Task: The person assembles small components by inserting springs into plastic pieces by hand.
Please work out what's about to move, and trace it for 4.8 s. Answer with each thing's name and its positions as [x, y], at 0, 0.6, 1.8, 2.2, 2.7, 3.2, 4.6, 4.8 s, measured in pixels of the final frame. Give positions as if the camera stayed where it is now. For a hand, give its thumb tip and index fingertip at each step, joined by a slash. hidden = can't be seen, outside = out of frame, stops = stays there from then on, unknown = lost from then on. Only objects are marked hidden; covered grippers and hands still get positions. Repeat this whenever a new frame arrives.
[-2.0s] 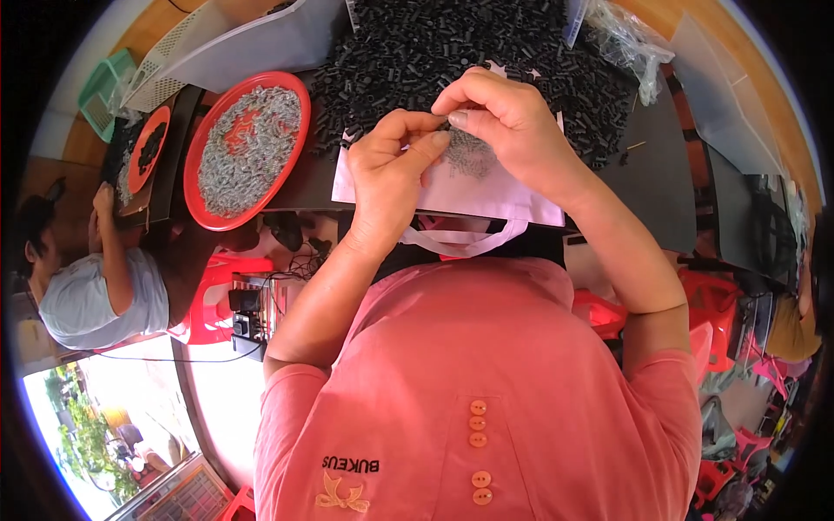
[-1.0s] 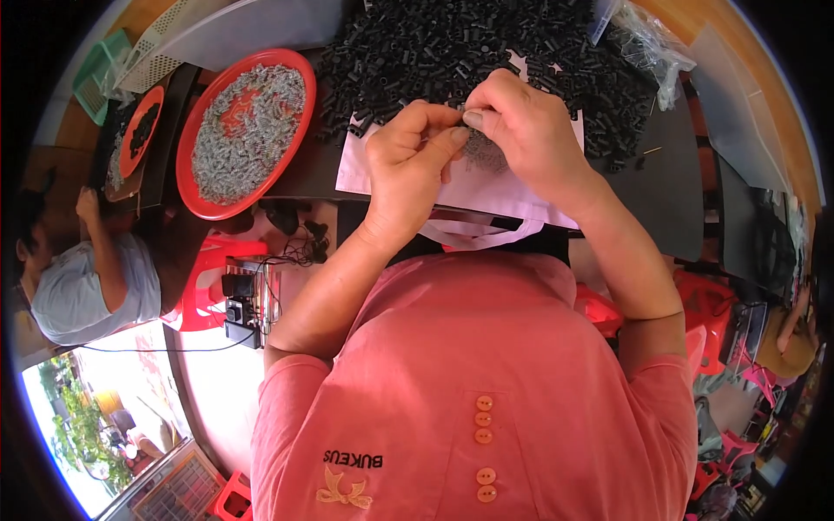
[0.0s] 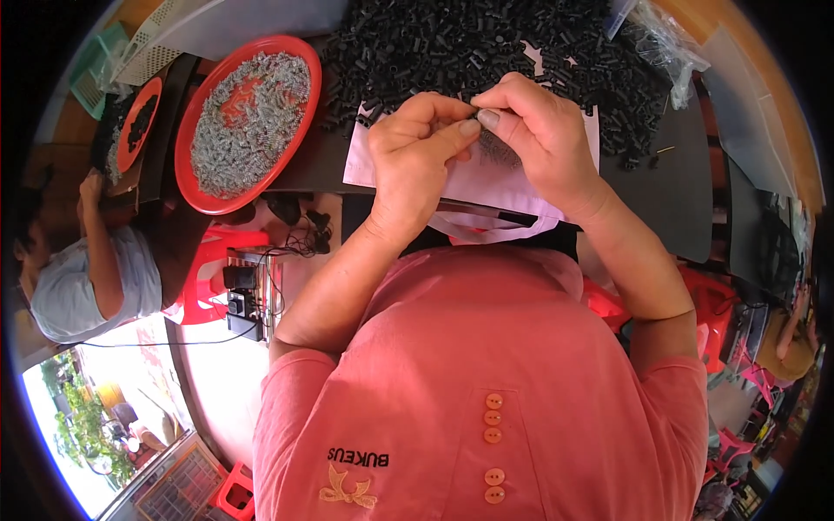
small black plastic piece: [474, 113] [471, 107] hidden [494, 111] [486, 111] [482, 116] stops
left hand: [475, 124]/[473, 117] [466, 112]/[467, 106] [490, 125]/[496, 129] [483, 114]/[492, 112] [473, 118]/[479, 114] [468, 124]/[475, 117] stops
right hand: [497, 118]/[489, 106] [479, 127]/[480, 96] [483, 144]/[521, 145] [489, 133]/[511, 106] [487, 128]/[503, 104] [486, 128]/[496, 100] [474, 138]/[495, 121] [470, 138]/[496, 124]

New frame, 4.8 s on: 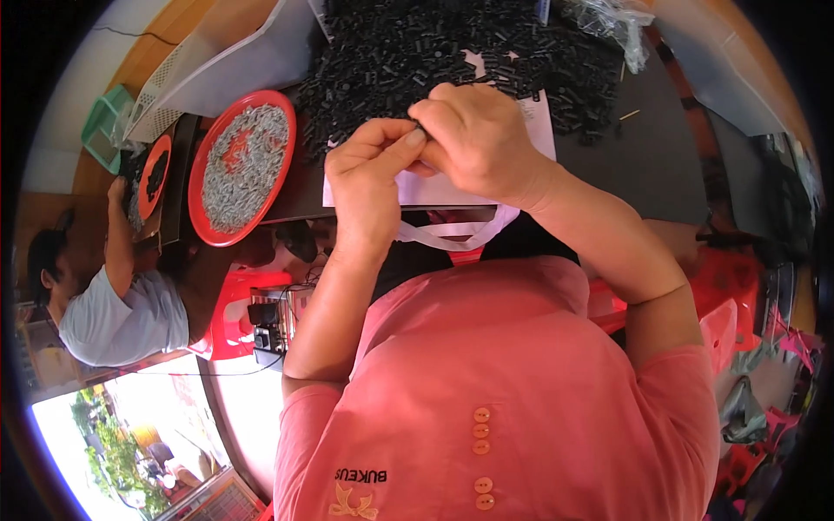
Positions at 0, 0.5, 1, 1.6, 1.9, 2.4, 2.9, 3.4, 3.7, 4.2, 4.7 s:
tiny metal spring: hidden hidden hidden hidden [528, 53] [532, 53] [527, 56] [525, 55] [525, 56] [522, 55] [503, 83]
left hand: [417, 132]/[423, 131] [417, 133]/[423, 139] [320, 36]/[325, 39] [480, 100]/[482, 91] [491, 107]/[490, 100] [482, 103]/[481, 96] [482, 112]/[492, 103] [486, 115]/[497, 107] [492, 117]/[498, 109] [491, 117]/[491, 110] [493, 92]/[501, 83]
right hand: [418, 147]/[434, 129] [422, 157]/[437, 142] [451, 80]/[468, 40] [561, 44]/[561, 39] [545, 64]/[544, 51] [550, 61]/[547, 50] [545, 65]/[545, 56] [542, 64]/[543, 55] [541, 65]/[542, 56] [538, 65]/[540, 55] [516, 89]/[517, 87]

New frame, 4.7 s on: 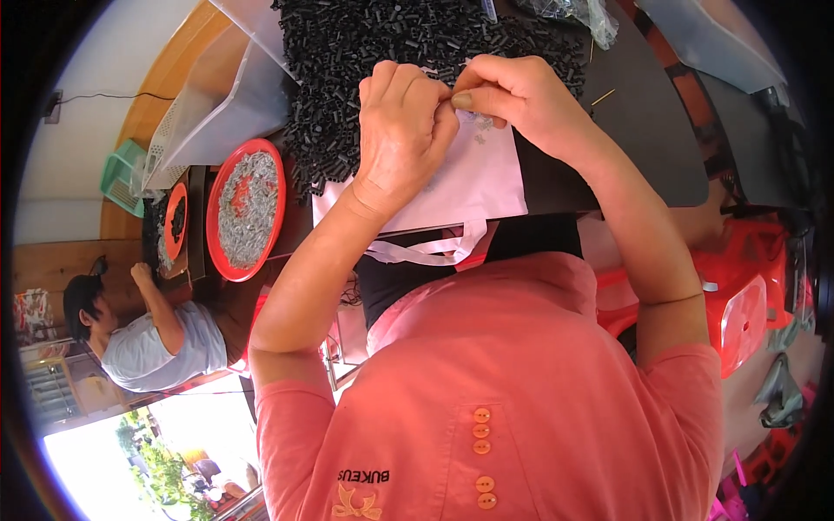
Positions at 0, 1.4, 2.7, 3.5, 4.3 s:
tiny metal spring: [451, 96] [480, 62] [471, 65] [467, 86] [465, 101]
left hand: [443, 108]/[445, 99] [356, 385]/[354, 384] [437, 105]/[434, 98] [461, 115]/[451, 112] [464, 115]/[459, 109]
right hand: [465, 100]/[467, 97] [495, 57]/[485, 65] [479, 66]/[482, 74] [477, 84]/[480, 93] [474, 103]/[481, 105]

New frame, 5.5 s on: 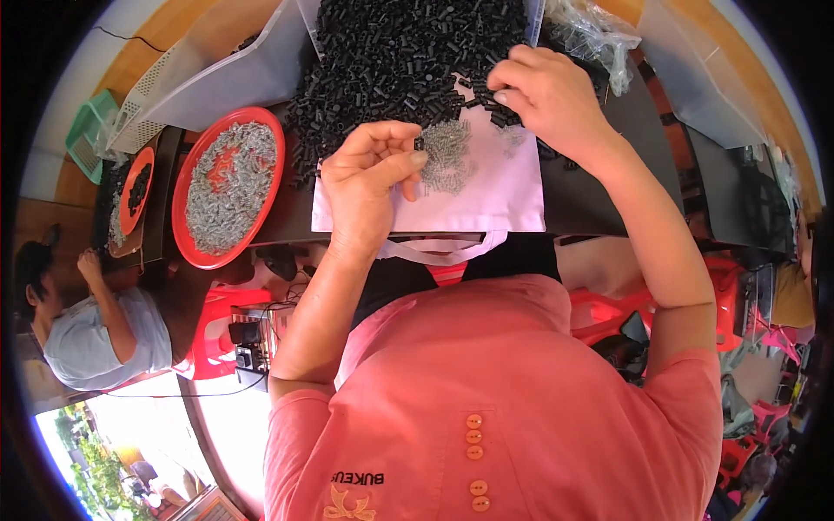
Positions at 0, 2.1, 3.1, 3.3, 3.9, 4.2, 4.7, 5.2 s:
tiny metal spring: hidden hidden [427, 119] [419, 129] [416, 134] hidden hidden hidden
right hand: [503, 91]/[502, 84] [486, 83]/[478, 77] [441, 114]/[435, 112] [432, 126]/[425, 121] [430, 135]/[420, 128] [422, 156]/[414, 148] [422, 151]/[411, 145] [424, 135]/[409, 126]

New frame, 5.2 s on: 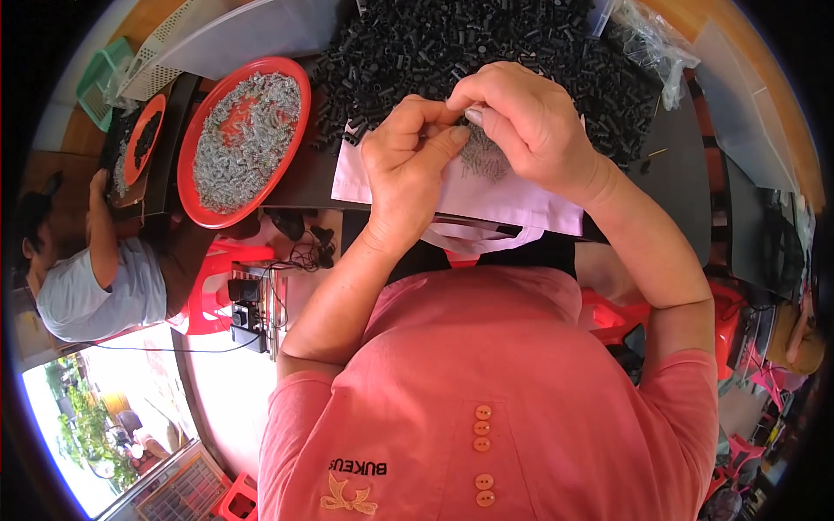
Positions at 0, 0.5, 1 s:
small black plastic piece: [461, 121] [447, 117] [459, 100]
left hand: [461, 132]/[456, 121] [453, 126]/[447, 116] [448, 110]/[448, 102]

